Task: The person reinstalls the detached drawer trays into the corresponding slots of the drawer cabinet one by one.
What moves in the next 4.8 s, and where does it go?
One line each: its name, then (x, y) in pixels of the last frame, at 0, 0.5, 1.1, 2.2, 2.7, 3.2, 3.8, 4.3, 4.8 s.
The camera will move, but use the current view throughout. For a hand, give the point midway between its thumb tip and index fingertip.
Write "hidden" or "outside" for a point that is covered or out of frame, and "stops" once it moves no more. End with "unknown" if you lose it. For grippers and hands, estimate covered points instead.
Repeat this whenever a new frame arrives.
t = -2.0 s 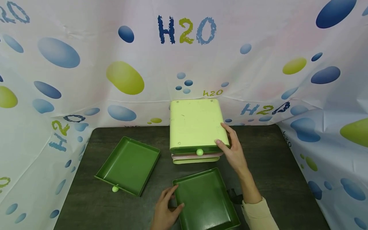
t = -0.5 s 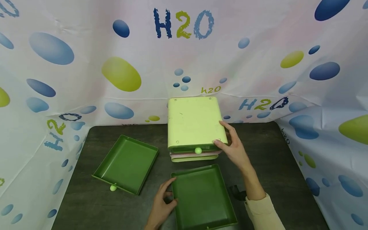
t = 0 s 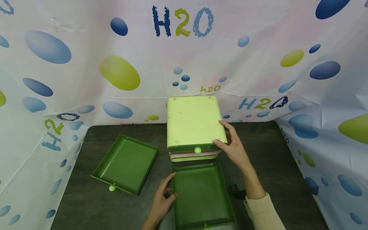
dark green drawer tray with knob: (202, 195) (202, 193) (201, 188) (201, 184) (201, 183) (201, 181) (201, 179) (202, 177) (200, 175)
left hand: (175, 184) (175, 180) (175, 177) (174, 173) (174, 171) (174, 169) stops

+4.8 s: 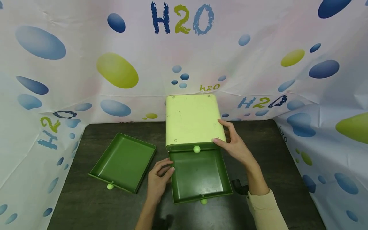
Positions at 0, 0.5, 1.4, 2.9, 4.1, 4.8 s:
dark green drawer tray with knob: (199, 174) (199, 173) (198, 172) (198, 168) (197, 165) (196, 163)

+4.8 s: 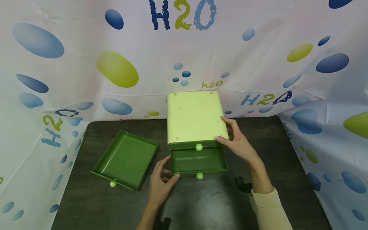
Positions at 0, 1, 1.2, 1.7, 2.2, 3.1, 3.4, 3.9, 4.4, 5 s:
dark green drawer tray with knob: (198, 162) (198, 159) (197, 157) (198, 156) (197, 154) (196, 153) (196, 152) stops
left hand: (174, 165) (175, 162) (174, 161) (174, 159) (173, 154) (173, 150) (174, 147) (174, 147) (173, 147) (166, 150)

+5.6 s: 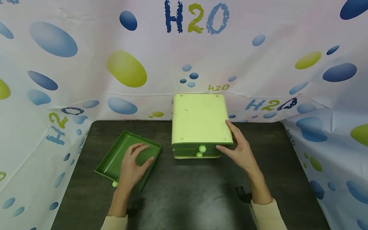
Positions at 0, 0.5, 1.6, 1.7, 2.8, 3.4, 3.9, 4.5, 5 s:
dark green drawer tray with knob: (129, 160) (129, 160) (129, 160) (129, 160) (129, 160) (132, 161) (133, 163) (136, 167) (144, 175)
left hand: (150, 153) (141, 154) (120, 154) (118, 153) (114, 154) (114, 155) (114, 157) (117, 165) (125, 175)

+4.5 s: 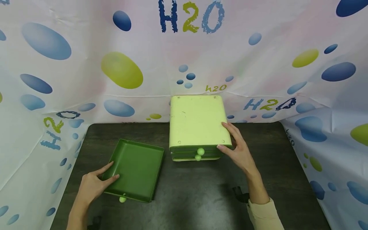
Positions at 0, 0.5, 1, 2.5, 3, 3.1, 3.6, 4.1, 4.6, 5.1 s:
dark green drawer tray with knob: (134, 171) (142, 178) (142, 180) (147, 189) (159, 191) (160, 191) (165, 190) (171, 190) (177, 190) (182, 190)
left hand: (114, 168) (122, 179) (122, 183) (127, 195) (132, 200) (133, 199) (138, 199) (145, 199) (151, 200) (156, 198)

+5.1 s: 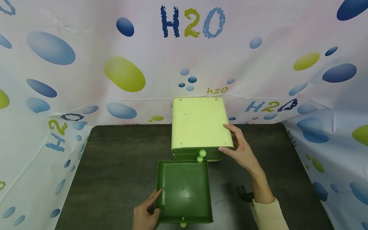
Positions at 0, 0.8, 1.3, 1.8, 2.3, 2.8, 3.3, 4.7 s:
dark green drawer tray with knob: (183, 191) (191, 190) (194, 191) (197, 190) (200, 188) (201, 187) (202, 186) (201, 177)
left hand: (158, 199) (165, 198) (169, 199) (172, 199) (175, 197) (177, 196) (178, 194) (178, 180)

